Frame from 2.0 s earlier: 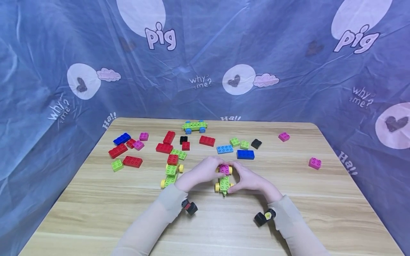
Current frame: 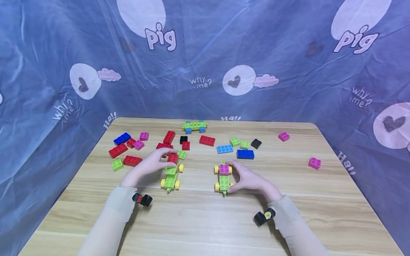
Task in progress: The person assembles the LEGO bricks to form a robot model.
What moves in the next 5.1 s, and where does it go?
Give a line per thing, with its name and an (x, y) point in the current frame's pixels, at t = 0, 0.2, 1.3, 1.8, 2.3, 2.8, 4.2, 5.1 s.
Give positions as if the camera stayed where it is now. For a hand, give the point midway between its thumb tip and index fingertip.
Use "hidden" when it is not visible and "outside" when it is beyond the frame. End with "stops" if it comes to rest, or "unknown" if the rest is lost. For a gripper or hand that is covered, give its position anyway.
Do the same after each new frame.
green toy car with yellow wheels and red top brick: (172, 173) (172, 173) (160, 171) (153, 171) stops
lime green flat 2x4 plate: (181, 154) (181, 154) (181, 154) (181, 154) (181, 154) (181, 154) (182, 157) (187, 161)
left hand: (179, 159) (178, 159) (165, 157) (158, 158) (163, 149) (180, 145) (193, 156) (195, 162)

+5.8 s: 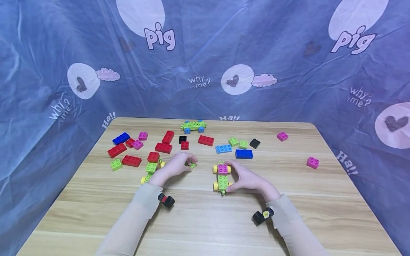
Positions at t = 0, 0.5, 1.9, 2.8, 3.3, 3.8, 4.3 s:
lime green flat 2x4 plate: (191, 165) (192, 165) (196, 169) (200, 171) stops
left hand: (198, 167) (201, 167) (203, 169) (206, 169) (205, 173) stops

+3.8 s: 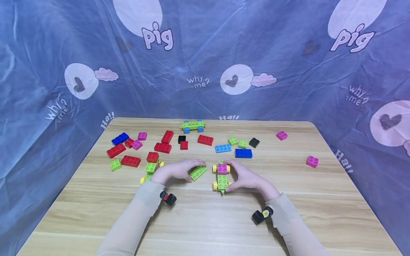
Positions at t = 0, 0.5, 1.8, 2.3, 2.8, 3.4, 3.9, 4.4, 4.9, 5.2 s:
lime green flat 2x4 plate: (198, 172) (199, 174) (220, 166) stops
left hand: (202, 175) (204, 175) (227, 168) stops

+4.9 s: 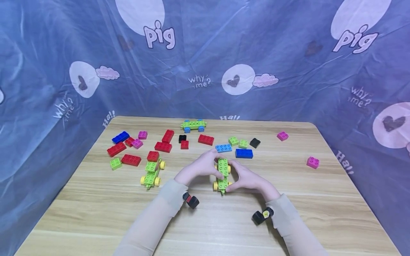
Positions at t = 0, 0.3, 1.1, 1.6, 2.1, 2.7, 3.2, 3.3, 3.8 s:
left hand: (230, 170) (229, 170) (230, 170) (229, 169) (230, 169) (230, 170) (230, 167) (229, 166) (216, 147)

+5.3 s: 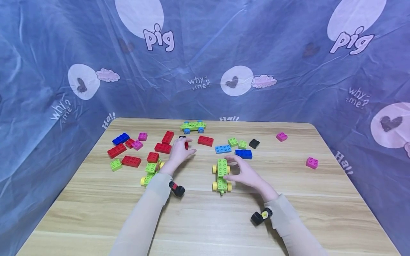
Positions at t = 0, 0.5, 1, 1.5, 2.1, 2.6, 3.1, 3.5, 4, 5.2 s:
red 2x2 brick: (186, 145) (187, 146) (189, 147) (190, 148) (190, 149) (193, 151) (195, 153) (196, 153) (207, 151) (222, 160)
left hand: (197, 145) (197, 146) (197, 147) (199, 148) (196, 149) (198, 152) (201, 155) (201, 155) (213, 153) (228, 161)

